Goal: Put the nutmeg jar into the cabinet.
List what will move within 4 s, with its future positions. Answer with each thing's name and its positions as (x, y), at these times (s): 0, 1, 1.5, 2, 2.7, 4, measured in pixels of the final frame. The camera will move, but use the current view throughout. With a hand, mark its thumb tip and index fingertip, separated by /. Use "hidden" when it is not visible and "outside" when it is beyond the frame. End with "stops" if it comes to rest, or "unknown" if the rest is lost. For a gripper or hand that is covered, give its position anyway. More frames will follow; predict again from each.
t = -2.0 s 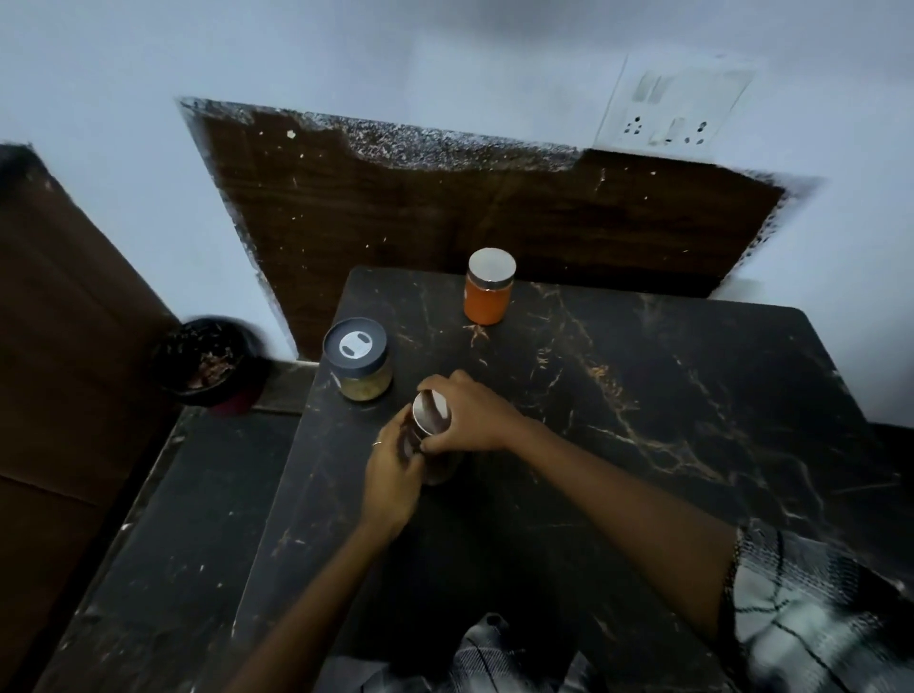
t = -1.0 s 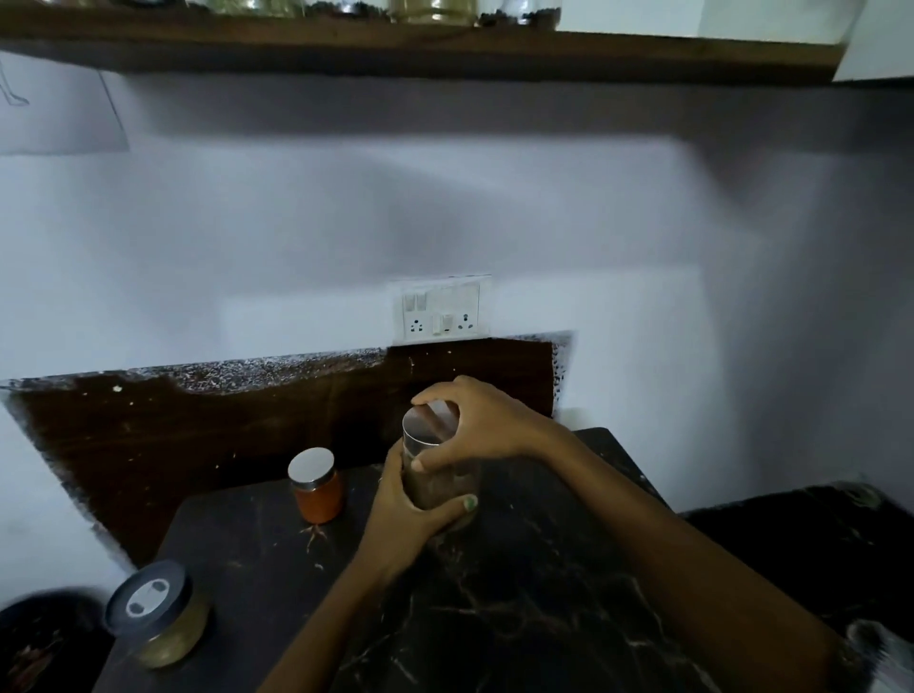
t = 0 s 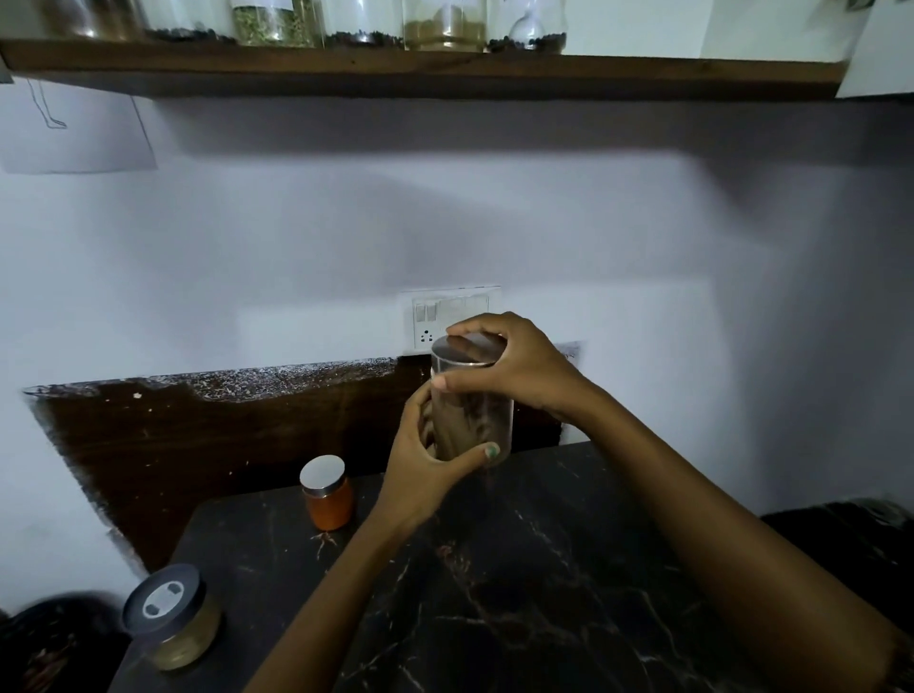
slim steel-lidded jar labelled Cinnamon: (471, 402) (489, 393) (496, 391) (495, 388) (538, 248) outside
left hand: (495, 450)/(444, 379) (524, 451)/(468, 373) (518, 454)/(458, 354) (507, 446)/(467, 357) (560, 315)/(518, 220) (640, 29)/outside
right hand: (434, 374)/(444, 331) (435, 351)/(461, 321) (457, 349)/(472, 323) (476, 324)/(482, 317) (585, 239)/(566, 215) (659, 0)/outside

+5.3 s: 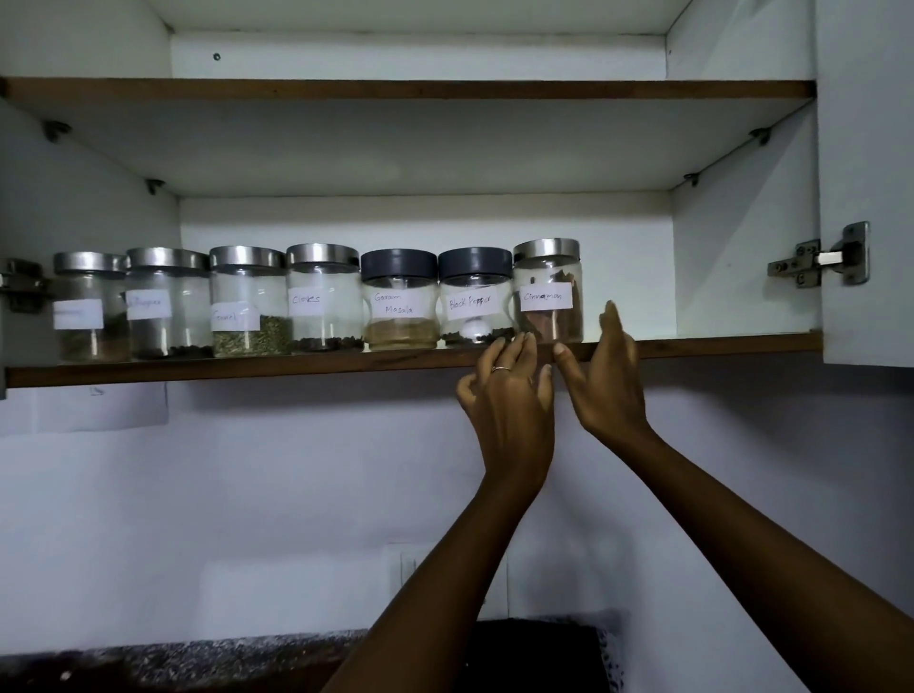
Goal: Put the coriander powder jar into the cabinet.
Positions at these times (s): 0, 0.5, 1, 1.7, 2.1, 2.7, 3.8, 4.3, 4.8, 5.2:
left hand: (542, 364)/(528, 331) (366, 631)/(380, 621) outside outside outside outside outside outside outside outside
right hand: (558, 340)/(608, 300) (430, 651)/(426, 609) outside outside outside outside outside/(410, 619) outside/(412, 622) outside/(409, 614) (371, 685)/(428, 604)

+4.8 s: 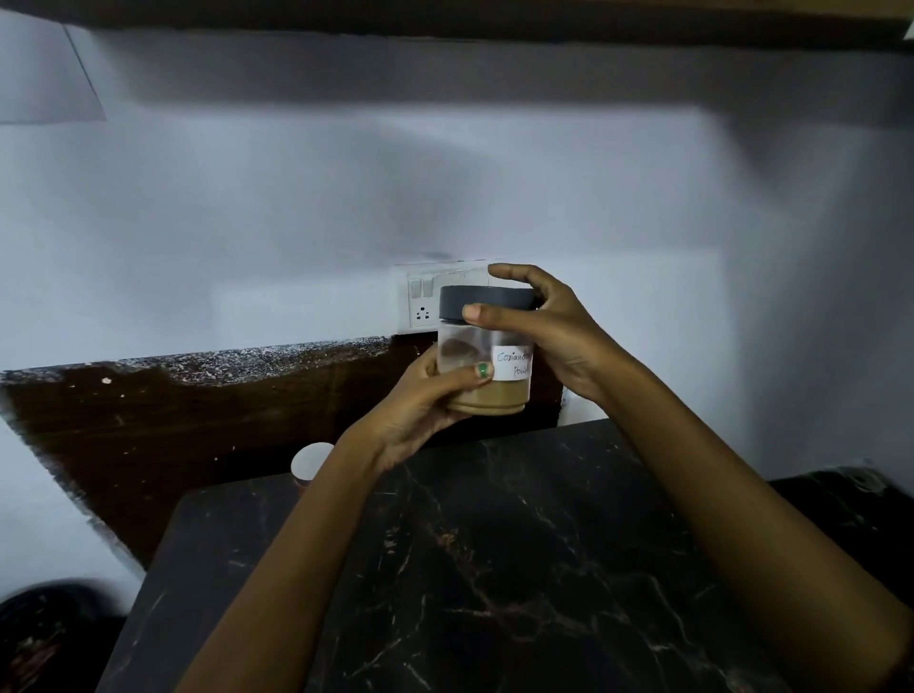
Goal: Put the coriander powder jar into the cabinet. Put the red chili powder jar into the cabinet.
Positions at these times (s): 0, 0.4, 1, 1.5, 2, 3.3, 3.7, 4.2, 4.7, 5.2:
grey-lidded coriander powder jar: (486, 350) (503, 346) (532, 299) outside outside outside outside stops
left hand: (497, 379)/(493, 347) (522, 403)/(495, 345) (550, 368)/(509, 293) (769, 61)/outside outside outside outside (531, 179)/(543, 164) (289, 369)/(301, 354) (321, 494)/(308, 453)
right hand: (468, 316)/(484, 272) (474, 309)/(504, 262) (581, 258)/(545, 263) (829, 13)/outside outside outside (737, 2)/outside (541, 183)/(527, 173) (334, 376)/(322, 363) (292, 486)/(290, 441)

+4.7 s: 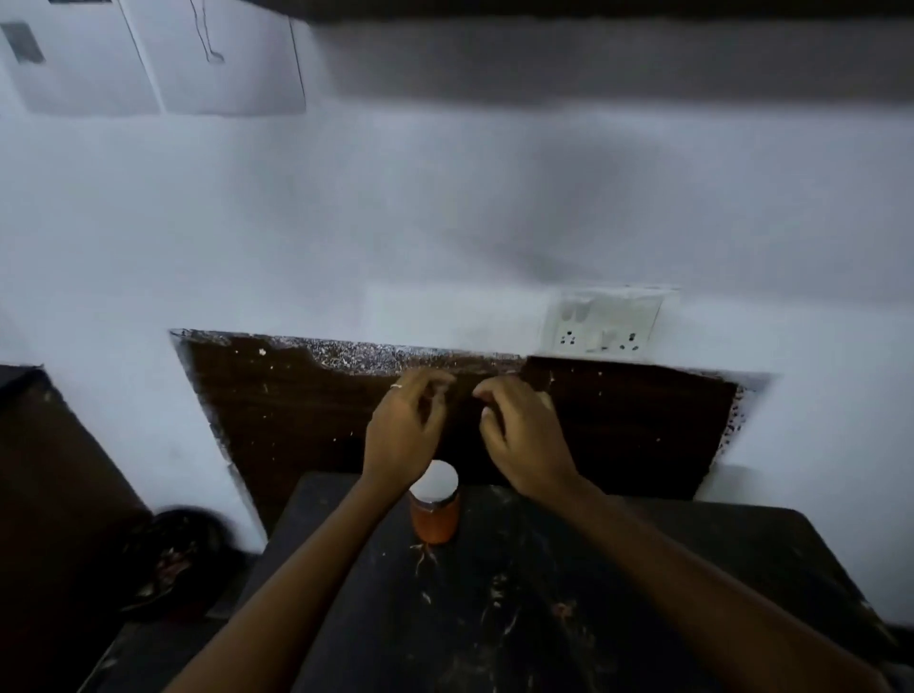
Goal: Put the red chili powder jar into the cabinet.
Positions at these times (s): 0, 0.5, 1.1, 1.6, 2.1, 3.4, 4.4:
steel-lidded red chili powder jar: (434, 503) (421, 495) (448, 506) (544, 471) (722, 454) (827, 373) outside
left hand: (439, 392)/(453, 377) (437, 522)/(429, 471) (465, 545)/(447, 490) (579, 516)/(538, 450) (759, 506)/(666, 396) (815, 429)/(761, 368) outside/(820, 211)
right hand: (486, 410)/(474, 392) (409, 504)/(412, 453) (429, 510)/(436, 466) (517, 468)/(513, 420) (669, 398)/(666, 340) (819, 304)/(792, 257) outside

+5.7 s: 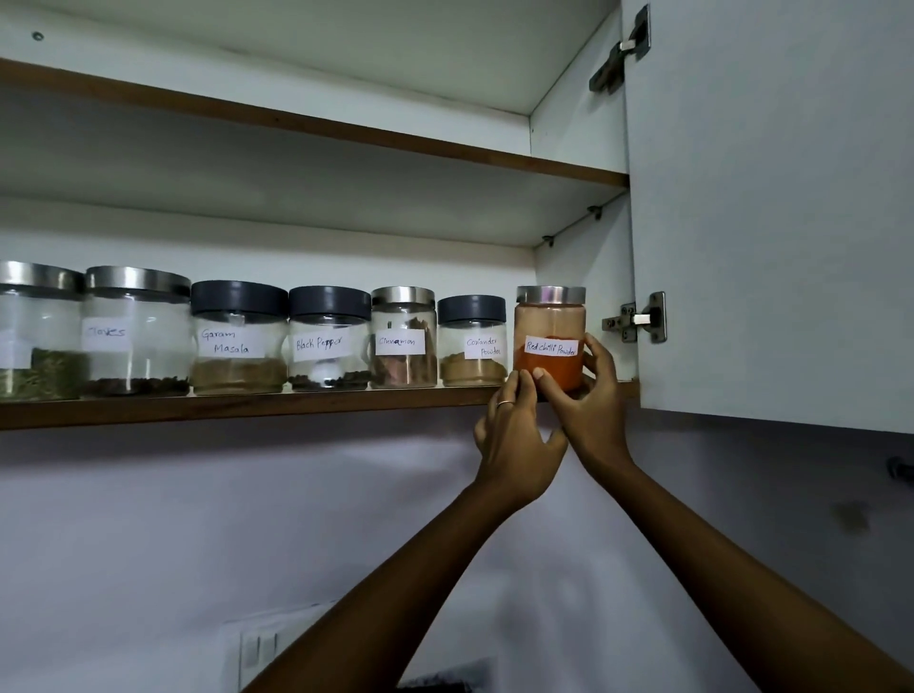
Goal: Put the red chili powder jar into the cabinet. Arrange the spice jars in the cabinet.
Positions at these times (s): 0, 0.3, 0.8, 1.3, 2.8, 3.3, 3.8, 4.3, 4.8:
steel-lidded red chili powder jar: (550, 339) (539, 337) (537, 337) (530, 321) stops
left hand: (566, 418)/(524, 358) (570, 422)/(526, 360) (561, 434)/(524, 368) (550, 439)/(527, 375) outside outside outside outside outside
right hand: (539, 370)/(583, 332) (536, 367)/(570, 337) (533, 375)/(563, 353) (533, 393)/(561, 366) outside outside outside outside outside

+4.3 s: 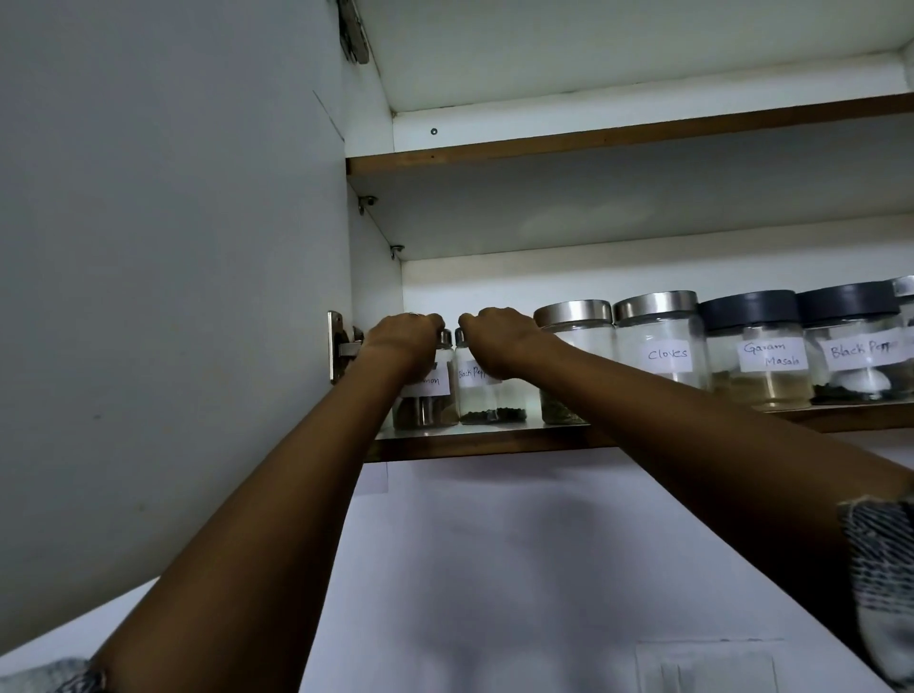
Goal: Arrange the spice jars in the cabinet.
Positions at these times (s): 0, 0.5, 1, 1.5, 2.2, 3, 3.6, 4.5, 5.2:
wide steel-lidded jar of brown spice: (424, 377) (430, 383) (431, 384) (432, 386) (435, 390) (450, 367) stops
steel-lidded black pepper jar: (490, 376) (489, 380) (485, 380) (482, 382) (478, 393) (489, 384) stops
steel-lidded fennel jar: (578, 357) (578, 357) (578, 357) (578, 357) (578, 357) (578, 357) (578, 364) (557, 369) (539, 373)
steel-lidded cloves jar: (663, 347) (663, 347) (663, 347) (663, 347) (663, 347) (663, 347) (661, 357) (629, 363) (599, 368)
left hand: (418, 347)/(434, 323) (421, 344)/(442, 329) (423, 356)/(442, 334) (433, 359)/(440, 342) (451, 350)/(448, 310) (537, 265)/(552, 263) (568, 311)/(581, 312) (559, 321)/(565, 313) (530, 336)/(542, 327)
right hand: (485, 343)/(470, 321) (481, 354)/(469, 327) (483, 363)/(470, 337) (489, 371)/(470, 330) (458, 345)/(455, 310) (581, 229)/(565, 236) (673, 295)/(654, 304) (637, 322)/(635, 325) (604, 338)/(596, 337)

